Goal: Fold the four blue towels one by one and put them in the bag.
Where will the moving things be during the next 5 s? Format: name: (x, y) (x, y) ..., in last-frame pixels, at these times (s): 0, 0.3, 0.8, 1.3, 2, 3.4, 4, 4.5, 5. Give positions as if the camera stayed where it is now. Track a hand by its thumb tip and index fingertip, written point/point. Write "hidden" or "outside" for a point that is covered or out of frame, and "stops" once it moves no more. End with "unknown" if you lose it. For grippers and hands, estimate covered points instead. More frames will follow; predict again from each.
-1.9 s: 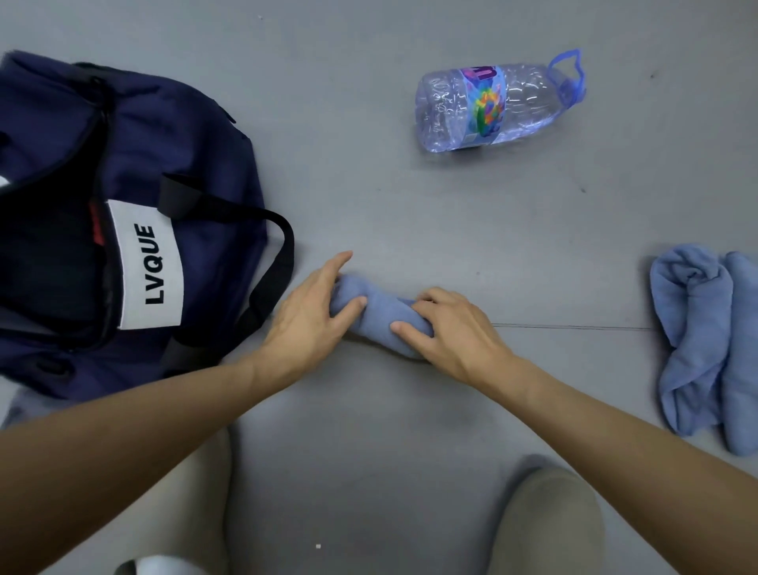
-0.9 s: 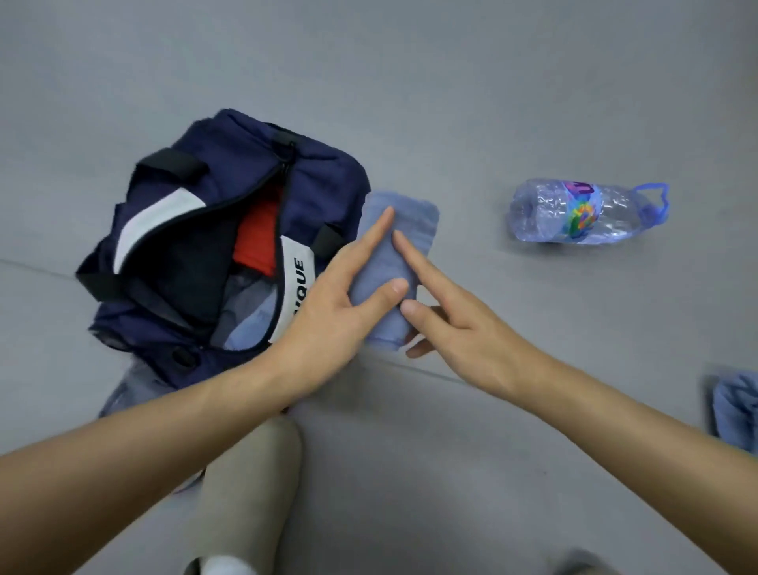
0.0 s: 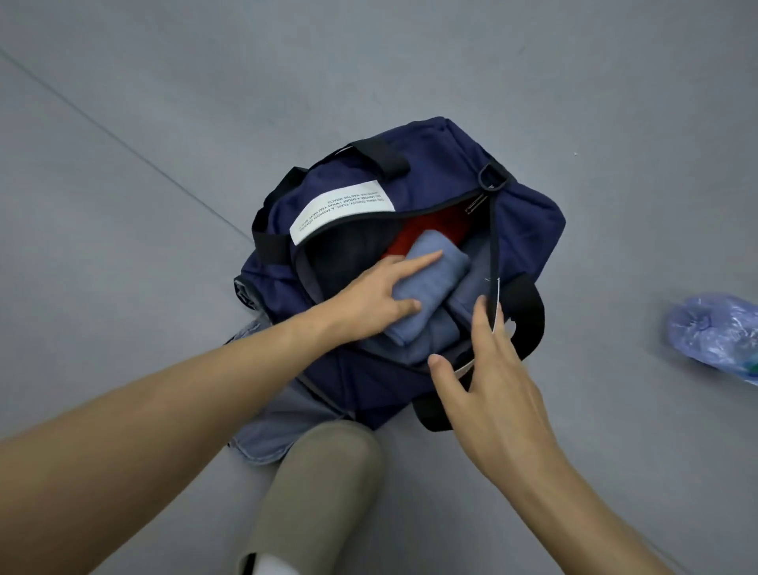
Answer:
blue towel: (426, 282) (419, 281) (425, 307) (370, 305) (393, 302) hidden hidden hidden (399, 321)
blue towel: outside outside outside outside outside outside outside outside (638, 474)
navy duffel bag: (403, 267) (399, 268) (399, 269) (398, 268) (401, 268) hidden hidden hidden (581, 330)
left hand: (417, 304)/(438, 251) (405, 300)/(431, 250) (433, 327)/(435, 264) (354, 334)/(385, 282) (383, 330)/(404, 286) outside outside outside (638, 399)/(626, 364)
right hand: (436, 354)/(480, 289) (437, 366)/(484, 298) (434, 371)/(480, 299) (447, 373)/(483, 296) (438, 354)/(479, 295) outside outside outside (626, 504)/(607, 487)

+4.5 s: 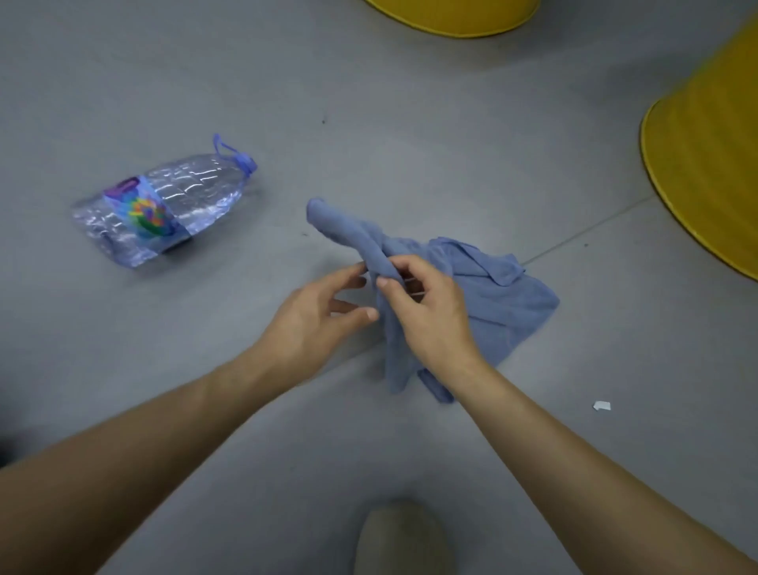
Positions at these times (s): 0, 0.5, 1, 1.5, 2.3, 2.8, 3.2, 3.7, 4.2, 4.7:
blue towel: (379, 273) (95, 423) (73, 491) (73, 491) (83, 486) (62, 501) (17, 495) hidden hidden hidden
left hand: (372, 311)/(377, 267) (25, 389)/(19, 361) (34, 451)/(43, 443) (24, 430)/(42, 444) (83, 414)/(92, 407) (56, 390)/(69, 407) outside outside unknown
right hand: (385, 277)/(375, 271) (104, 471)/(108, 464) (75, 416)/(51, 393) (75, 442)/(84, 441) (68, 392)/(90, 371) (72, 409)/(73, 417) (92, 442)/(126, 460) outside outside unknown

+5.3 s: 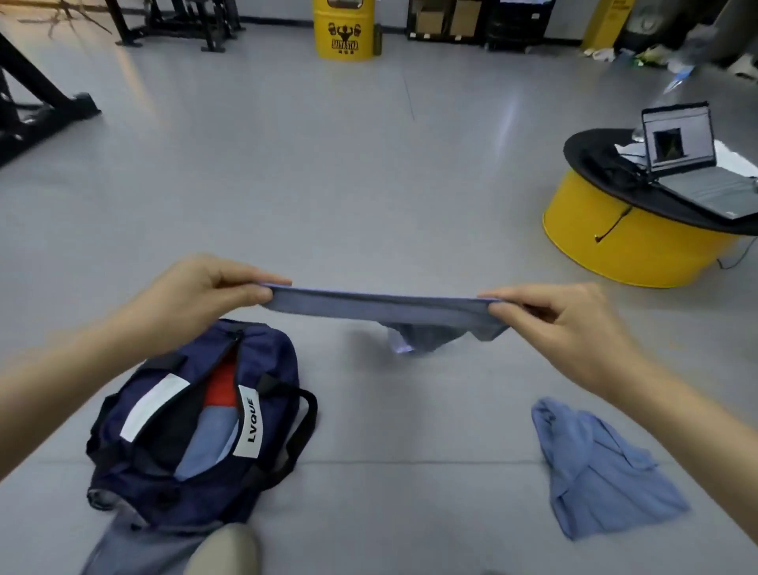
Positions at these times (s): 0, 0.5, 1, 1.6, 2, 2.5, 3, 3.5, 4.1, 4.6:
blue towel: (397, 314) (372, 452) (373, 479) (374, 460) (378, 452) (376, 468) (373, 484) (376, 473) (378, 445) (372, 467)
left hand: (275, 298)/(292, 290) outside/(309, 572) (332, 529)/(340, 525) (329, 385)/(335, 361) (330, 376)/(326, 352) (335, 480)/(332, 445) outside outside outside/(334, 558) outside
right hand: (495, 308)/(477, 303) (413, 564)/(400, 559) (417, 565)/(422, 557) (390, 398)/(400, 374) (401, 406)/(408, 380) (401, 521)/(398, 477) outside outside (398, 518)/(389, 507) outside

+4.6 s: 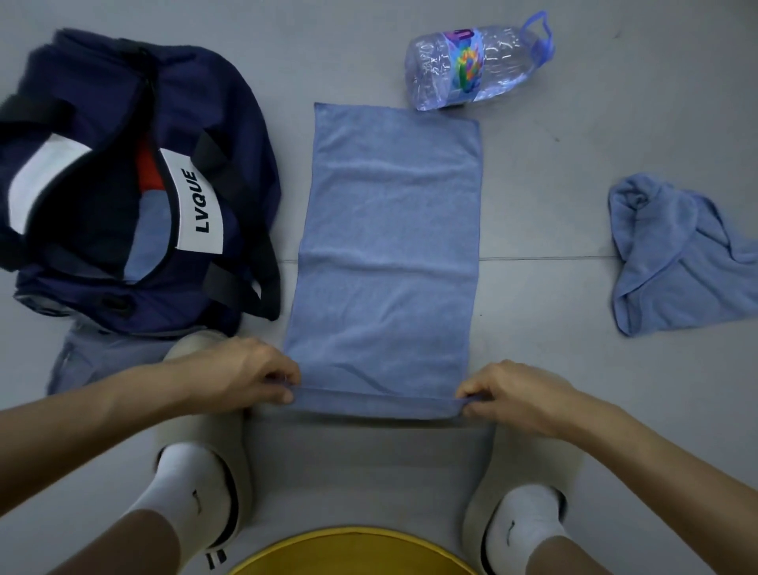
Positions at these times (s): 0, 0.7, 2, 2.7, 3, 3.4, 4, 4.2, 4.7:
blue towel: (388, 261) (388, 210) (402, 236) (403, 219) (403, 233) (409, 220) (405, 200) (408, 199) (381, 227)
left hand: (293, 394)/(293, 396) (303, 161)/(316, 159) (315, 324)/(341, 281) (321, 291)/(330, 278) (324, 299)/(326, 299) (326, 236)/(332, 233) (361, 221)/(370, 196) (376, 238)/(370, 204) (372, 314)/(387, 291)
right hand: (466, 407)/(459, 411) (486, 192)/(468, 173) (454, 338)/(445, 306) (465, 301)/(454, 284) (463, 315)/(453, 307) (477, 274)/(465, 253) (441, 217)/(438, 184) (433, 232)/(437, 194) (430, 319)/(410, 284)

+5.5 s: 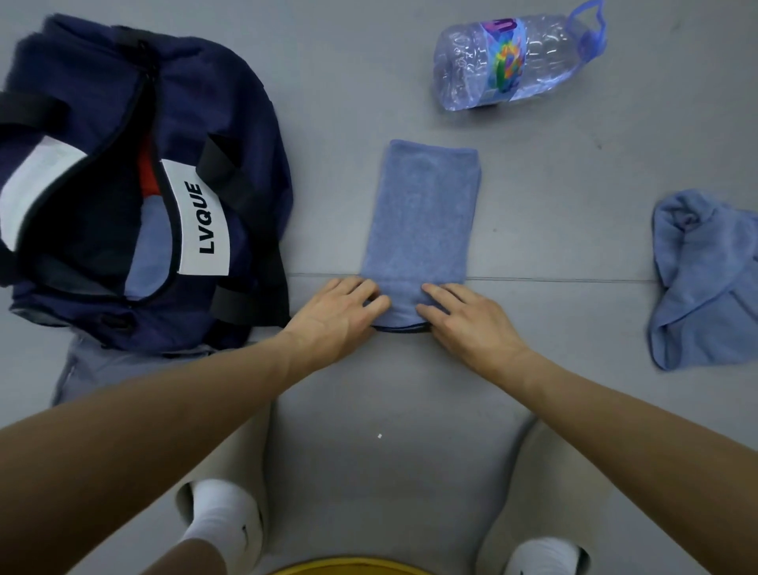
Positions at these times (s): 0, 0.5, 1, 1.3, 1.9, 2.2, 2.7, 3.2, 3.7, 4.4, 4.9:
blue towel: (422, 235) (416, 229) (417, 221) (416, 219) (406, 254) (405, 255) (407, 253) (403, 259) (393, 283) (389, 228) (49, 129)
left hand: (367, 330)/(372, 309) (380, 295)/(377, 289) (383, 261)/(384, 242) (375, 309)/(391, 265) (378, 279)/(380, 280) (382, 265)/(387, 258) (372, 295)/(391, 264) (378, 254)/(375, 241) (380, 246)/(357, 212) (394, 239)/(396, 206) (74, 160)/(26, 78)
right hand: (441, 328)/(430, 311) (440, 323)/(435, 304) (429, 310)/(427, 255) (437, 299)/(428, 252) (434, 301)/(427, 279) (434, 296)/(418, 264) (430, 319)/(423, 262) (430, 269)/(432, 239) (410, 312)/(391, 267) (380, 283)/(381, 215) (104, 221)/(27, 125)

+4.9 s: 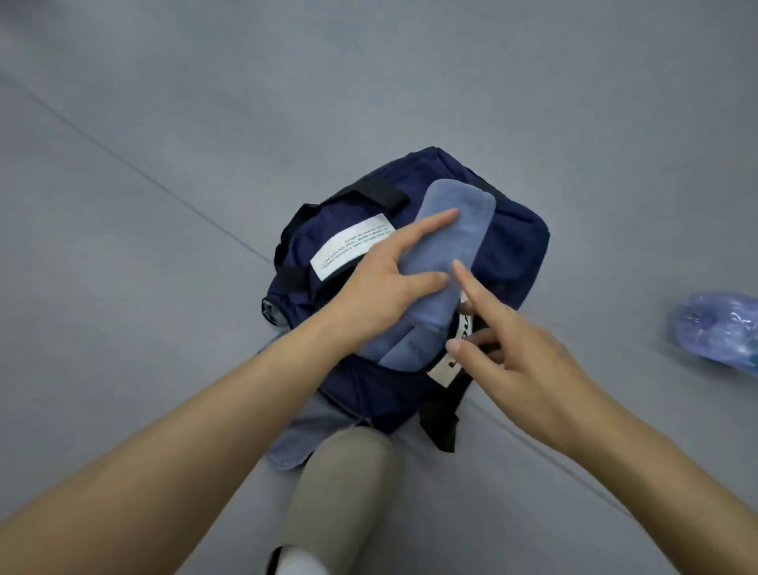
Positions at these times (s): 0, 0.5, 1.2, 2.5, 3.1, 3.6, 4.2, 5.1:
blue towel: (444, 251) (426, 299) (422, 296) (417, 283) (444, 302) (485, 331) stops
navy duffel bag: (403, 285) (403, 284) (397, 286) (358, 288) (391, 264) stops
left hand: (442, 276)/(455, 217) (416, 325)/(437, 281) (418, 315)/(432, 275) (430, 326)/(437, 286) (654, 334)/(658, 300) outside outside outside
right hand: (451, 339)/(459, 260) (422, 343)/(457, 290) (441, 365)/(483, 308) (426, 372)/(449, 307) (651, 428)/(688, 350) outside outside outside

